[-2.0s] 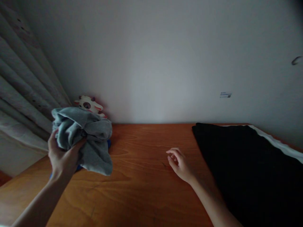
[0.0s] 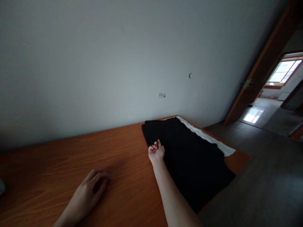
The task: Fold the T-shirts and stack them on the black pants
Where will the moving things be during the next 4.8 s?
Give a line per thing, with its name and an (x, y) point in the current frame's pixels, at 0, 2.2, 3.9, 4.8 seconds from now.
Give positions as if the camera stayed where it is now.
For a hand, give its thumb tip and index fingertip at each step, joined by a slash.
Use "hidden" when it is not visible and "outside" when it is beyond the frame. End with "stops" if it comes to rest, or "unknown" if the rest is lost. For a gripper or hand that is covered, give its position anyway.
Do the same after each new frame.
plain black garment: (189, 158) (105, 182) hidden outside
left hand: (108, 180)/(109, 179) (69, 185)/(94, 177) unknown
right hand: (163, 146)/(159, 141) (109, 172)/(114, 161) (121, 159)/(125, 157) (162, 144)/(151, 144)

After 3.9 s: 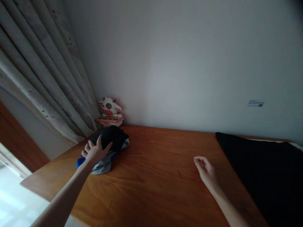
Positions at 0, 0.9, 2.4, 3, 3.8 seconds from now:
black T-shirt with small white logo: (265, 177) (265, 177) outside (279, 189) (189, 162)
right hand: (195, 158)/(195, 159) (252, 170)/(231, 160) (255, 168)/(245, 161) (196, 156)/(196, 172) (215, 152)/(216, 154)

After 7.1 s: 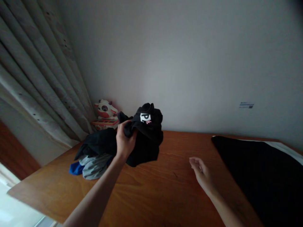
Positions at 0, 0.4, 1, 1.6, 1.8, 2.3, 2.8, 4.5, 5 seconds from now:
black T-shirt with small white logo: (143, 136) (106, 142) stops
black T-shirt with red print and white trim: (263, 178) (263, 178) (263, 178) (263, 178) (263, 178) (285, 199) (225, 181) (163, 174) (170, 178)
white T-shirt: (284, 149) (284, 149) (284, 149) (284, 149) (284, 149) outside (299, 196) (233, 195) (285, 213)
left hand: (136, 128)/(131, 122) (106, 130)/(94, 125) (111, 161)/(105, 145) (180, 167)/(181, 166) (178, 168)/(178, 167) (180, 170)/(178, 163) (174, 165)/(177, 162) (144, 150)/(143, 149) (152, 158)/(149, 158)
right hand: (191, 160)/(190, 160) (189, 161)/(187, 161) (187, 161)/(186, 162) (254, 169)/(229, 162) (252, 167)/(236, 162) (218, 153)/(207, 163) (205, 154)/(194, 171) (188, 168)/(193, 157) (227, 167)/(235, 163)

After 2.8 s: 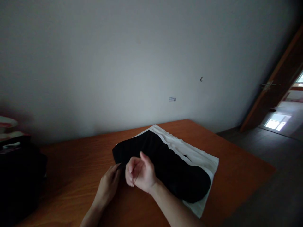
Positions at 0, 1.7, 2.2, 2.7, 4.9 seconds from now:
black T-shirt with red print and white trim: (161, 164) (103, 192) (113, 192) (117, 193) (136, 177)
white T-shirt: (189, 156) (166, 172) (190, 166) (195, 168) (195, 168)
left hand: (121, 171)/(125, 165) (74, 173)/(73, 172) (88, 179)/(82, 181) (115, 170)/(116, 174) (130, 182)/(121, 172)
right hand: (141, 150)/(133, 172) (137, 165)/(142, 152) (165, 149)/(169, 144) (124, 172)/(126, 169) (145, 157)/(145, 153)

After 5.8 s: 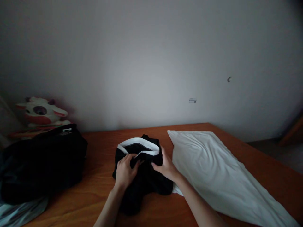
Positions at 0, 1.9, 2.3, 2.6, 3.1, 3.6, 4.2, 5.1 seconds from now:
black T-shirt with red print and white trim: (142, 170) (135, 163) (142, 163) (148, 153) (157, 177) (153, 172) (149, 175) (56, 130)
left hand: (139, 160)/(137, 156) (119, 151)/(119, 149) (128, 156)/(120, 144) (132, 157)/(129, 148) (147, 173)/(137, 148) (135, 166)/(135, 157) unknown
right hand: (154, 164)/(157, 144) (162, 155)/(160, 143) (155, 157)/(154, 154) (173, 143)/(171, 143) (165, 145)/(151, 152) (158, 153)/(158, 153) (153, 158)/(151, 152) (154, 157)/(155, 155)

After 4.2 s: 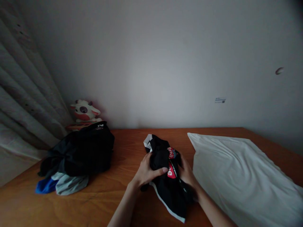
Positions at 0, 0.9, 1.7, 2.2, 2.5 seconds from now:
black T-shirt with red print and white trim: (168, 175) (97, 125) (82, 139) (85, 148) (85, 148)
right hand: (172, 159)/(170, 153) (173, 158)/(174, 156) (169, 163)/(168, 163) (168, 163)/(168, 164) (175, 159)/(173, 156)

